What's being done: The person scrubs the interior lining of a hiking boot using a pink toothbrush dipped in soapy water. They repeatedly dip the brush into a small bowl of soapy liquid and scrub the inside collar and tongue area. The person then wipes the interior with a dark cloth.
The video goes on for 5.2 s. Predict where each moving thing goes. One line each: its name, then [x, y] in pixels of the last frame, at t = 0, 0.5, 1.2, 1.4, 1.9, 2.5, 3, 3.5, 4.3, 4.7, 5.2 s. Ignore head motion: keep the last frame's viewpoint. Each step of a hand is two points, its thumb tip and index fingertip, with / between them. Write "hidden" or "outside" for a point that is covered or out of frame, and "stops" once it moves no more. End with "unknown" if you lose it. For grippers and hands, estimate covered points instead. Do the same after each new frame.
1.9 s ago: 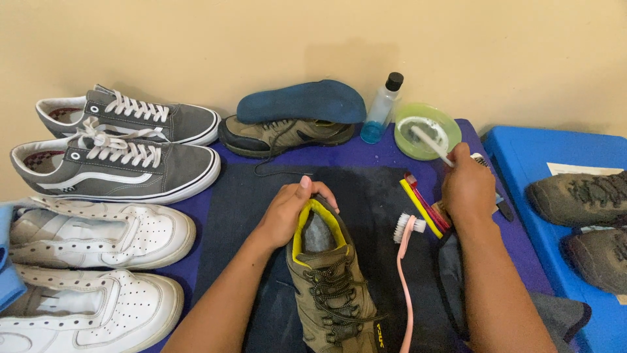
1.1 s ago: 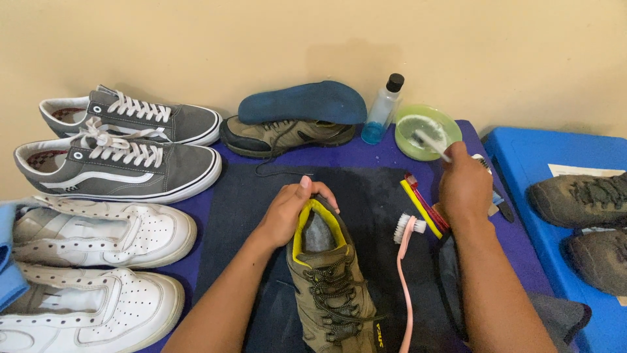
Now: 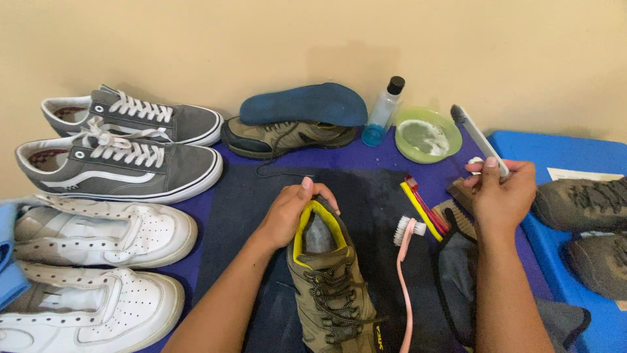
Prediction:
olive hiking boot with yellow lining: [330, 285] [330, 280] [327, 284] [326, 284] [326, 284] [328, 286] [327, 284] [326, 285] [299, 239] [292, 261] [332, 242]
gray toothbrush with dark bristles: [480, 141] [464, 143] [379, 240] [346, 239] [329, 228] [337, 246] [326, 224] [421, 181] [397, 192] stops
dark gray cloth with yellow underside: [462, 279] [462, 279] [462, 279] [462, 279] [462, 279] [462, 279] [462, 279] [462, 279] [477, 293] [527, 306] hidden
left hand: [308, 179]/[338, 212] [303, 175]/[336, 209] [302, 176]/[335, 211] [302, 176]/[336, 212] [306, 178]/[336, 212] [309, 178]/[336, 211] [308, 180]/[336, 212] [331, 197]/[332, 211] [234, 221]/[223, 225] [269, 252]/[308, 222] [323, 244]/[317, 218]
right hand: [494, 156]/[500, 166] [495, 163]/[508, 168] [401, 252]/[412, 248] [360, 251]/[362, 243] [364, 259]/[343, 231] [358, 253]/[359, 248] [362, 251]/[332, 228] [454, 187]/[439, 188] [462, 303]/[484, 276] [554, 292]/[553, 289] unknown

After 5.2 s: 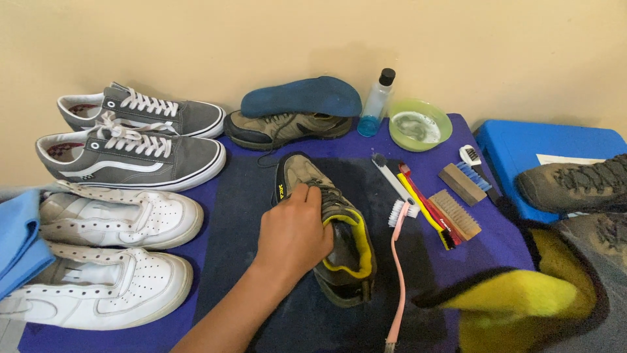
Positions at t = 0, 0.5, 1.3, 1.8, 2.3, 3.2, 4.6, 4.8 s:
olive hiking boot with yellow lining: [328, 224] [327, 225] [305, 194] [311, 193] [315, 206] [317, 210] [315, 208] [318, 219]
dark gray cloth with yellow underside: hidden hidden [322, 294] [318, 294] [336, 296] [333, 264] [323, 253] [321, 264]
left hand: [320, 225]/[314, 202] [333, 218]/[329, 214] [329, 211]/[323, 212] [326, 210]/[325, 208] [287, 170]/[301, 159] [289, 168]/[300, 152] [285, 147]/[299, 150] [291, 152]/[302, 156]

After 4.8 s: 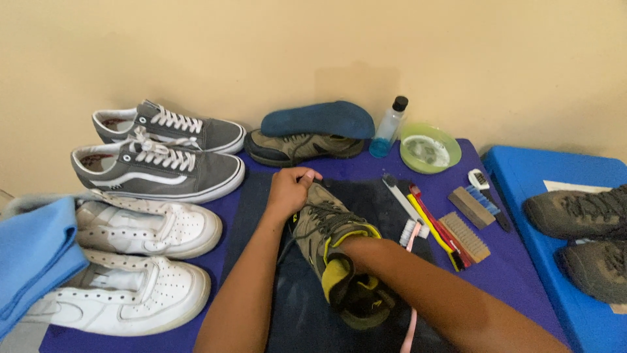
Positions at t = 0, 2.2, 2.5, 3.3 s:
olive hiking boot with yellow lining: [333, 235] [336, 250] [339, 248] [341, 245]
dark gray cloth with yellow underside: [341, 279] hidden [478, 324] [481, 287]
left hand: [310, 170]/[321, 173] [304, 163]/[318, 169] [309, 164]/[319, 172] [300, 157]/[321, 175]

